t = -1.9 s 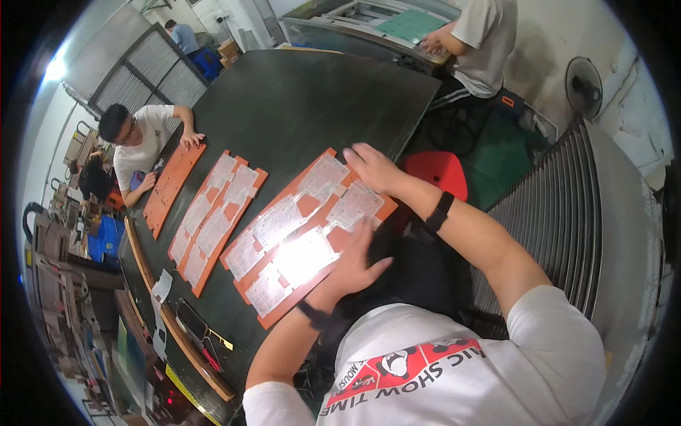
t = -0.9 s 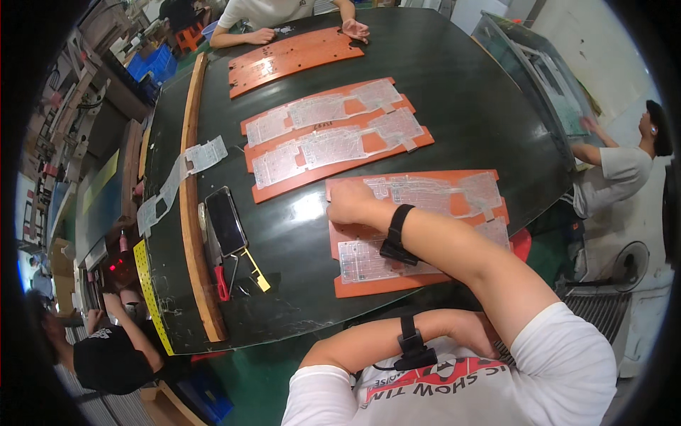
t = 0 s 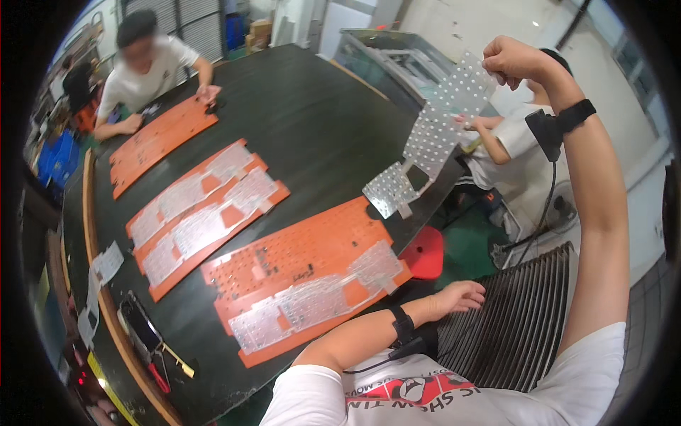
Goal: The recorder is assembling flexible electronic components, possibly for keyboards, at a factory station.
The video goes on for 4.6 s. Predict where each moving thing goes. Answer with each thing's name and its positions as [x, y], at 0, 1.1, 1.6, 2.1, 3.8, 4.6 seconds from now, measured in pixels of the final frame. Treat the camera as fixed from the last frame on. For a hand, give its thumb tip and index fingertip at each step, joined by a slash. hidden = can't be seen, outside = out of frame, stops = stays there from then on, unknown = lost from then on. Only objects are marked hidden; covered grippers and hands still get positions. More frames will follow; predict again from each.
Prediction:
translucent keyboard circuit film: [431, 136] [569, 321] [558, 330] [572, 328] hidden hidden
translucent keyboard circuit film: [317, 298] hidden hidden hidden [318, 289] [413, 206]
left hand: [474, 291]/[482, 289] [579, 282]/[582, 281] [570, 287]/[571, 286] [562, 252]/[565, 249] [247, 388]/[232, 373] [374, 360]/[374, 338]
right hand: [486, 66]/[496, 75] [590, 374]/[584, 378] [571, 381]/[565, 384] [572, 380]/[565, 384] [246, 339]/[248, 329] [455, 142]/[467, 150]

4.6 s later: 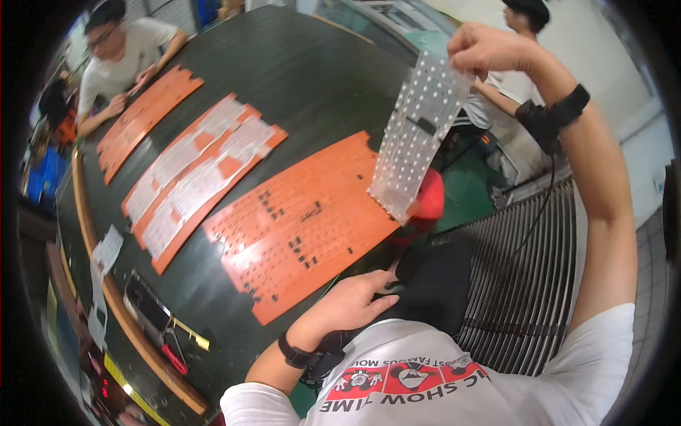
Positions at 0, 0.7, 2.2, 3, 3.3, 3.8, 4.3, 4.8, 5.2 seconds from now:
orange jig board: [309, 224] [309, 224] [309, 224] [309, 224] [309, 224] [309, 224] [309, 224] [340, 179] [399, 104]
translucent keyboard circuit film: [417, 133] [589, 153] [560, 399] [566, 397] [566, 397] hidden hidden hidden hidden
left hand: [394, 300]/[392, 277] [482, 182]/[491, 187] [586, 342]/[581, 342] [586, 336]/[585, 328] [578, 322]/[579, 308] [547, 283]/[551, 259] [266, 263]/[242, 248] [318, 248]/[278, 233] [205, 222]/[177, 222]

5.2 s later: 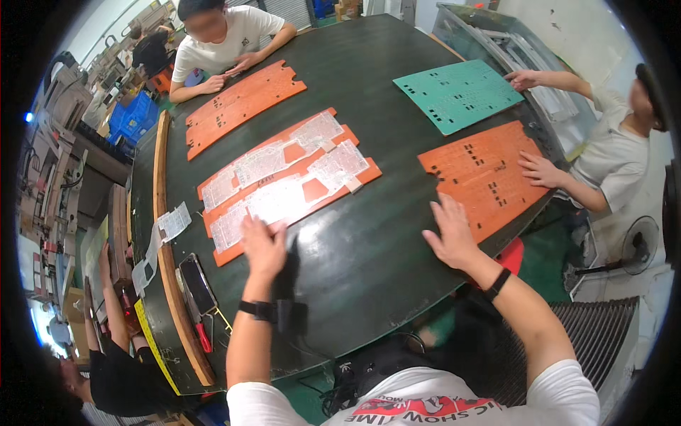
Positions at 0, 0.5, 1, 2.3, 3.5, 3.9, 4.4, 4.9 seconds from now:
orange jig board: [285, 181] [288, 184] [365, 257] [367, 258] stops
translucent keyboard circuit film: [268, 160] [277, 164] [359, 234] stops
translucent keyboard circuit film: [287, 194] [294, 205] [371, 284] [371, 287] stops
left hand: [282, 227]/[255, 217] [263, 245]/[231, 232] [356, 310]/[325, 280] [383, 305]/[365, 268] [321, 269]/[287, 245] [413, 240]/[382, 208] [339, 251]/[314, 220] [309, 250]/[282, 226]
right hand: [427, 232]/[435, 203] [350, 202]/[353, 169] [429, 288]/[439, 255] [430, 268]/[453, 234] [397, 248]/[402, 210] [410, 230]/[424, 197] [410, 230]/[432, 194] [414, 219]/[429, 185]

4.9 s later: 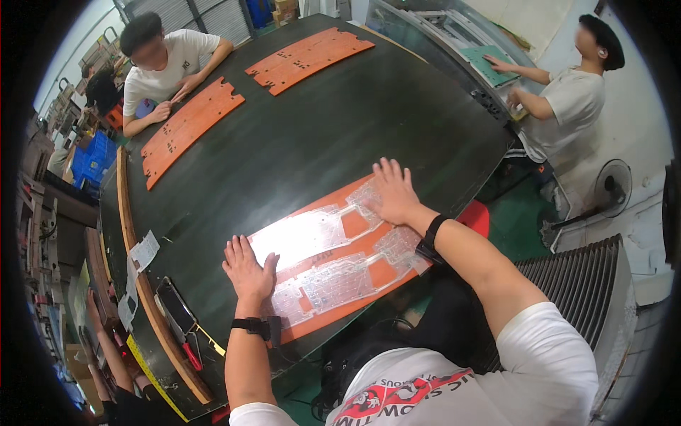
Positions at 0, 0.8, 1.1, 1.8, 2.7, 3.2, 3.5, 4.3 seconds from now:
translucent keyboard circuit film: [317, 229] [317, 229] [329, 218] [339, 167] [587, 131] [609, 313] [609, 325] [614, 335]
left hand: [270, 256]/[240, 238] [236, 288]/[222, 278] [241, 290]/[229, 281] [235, 291]/[225, 283] [525, 226]/[522, 189] [594, 262]/[608, 236] [610, 279]/[621, 267] [584, 203]/[590, 192]
right hand: [364, 204]/[373, 168] [275, 254]/[282, 252] [245, 275]/[257, 265] [347, 118]/[358, 124] unknown

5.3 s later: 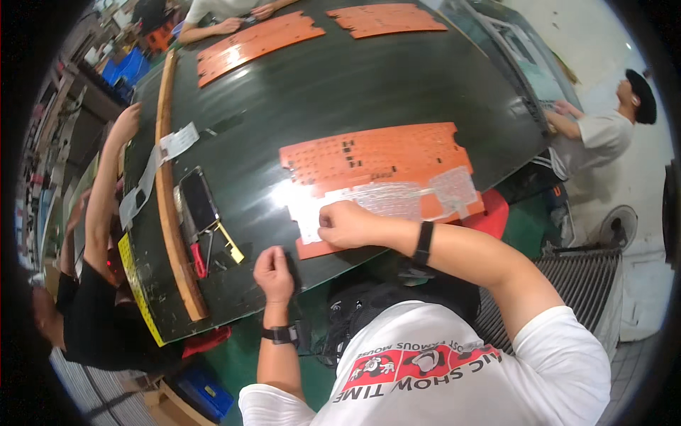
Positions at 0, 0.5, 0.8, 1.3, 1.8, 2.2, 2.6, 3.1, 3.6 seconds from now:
translucent keyboard circuit film: [388, 202] [400, 204] [455, 145] [577, 132] [643, 321] outside outside outside hidden
left hand: [277, 246]/[280, 246] [287, 245]/[287, 247] [334, 227]/[331, 226] [523, 251]/[521, 230] [591, 280]/[617, 261] [557, 414]/[568, 412] outside outside/[536, 417] [546, 394]/[553, 403]
right hand: [322, 231]/[329, 228] [335, 202]/[342, 204] [488, 96]/[498, 106] [641, 111]/[643, 126] unknown

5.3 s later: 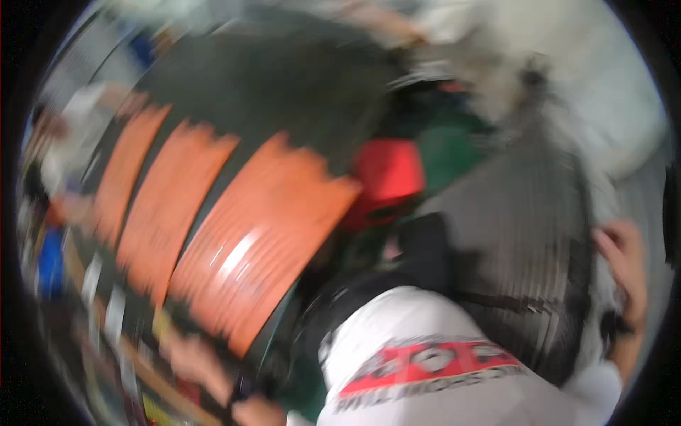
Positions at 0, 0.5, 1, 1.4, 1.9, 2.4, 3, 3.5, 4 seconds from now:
hinged metal drying rack shelf: hidden hidden hidden hidden hidden hidden [651, 280] [609, 298] [596, 290]
left hand: [183, 322]/[171, 314] [262, 196]/[255, 185] [402, 253]/[406, 200] [463, 321]/[457, 319] [464, 328]/[466, 329] [466, 332]/[459, 329] [454, 330]/[450, 327] [452, 326]/[450, 324] [517, 313]/[529, 313]
right hand: [594, 235]/[598, 242] [586, 208]/[592, 216] unknown

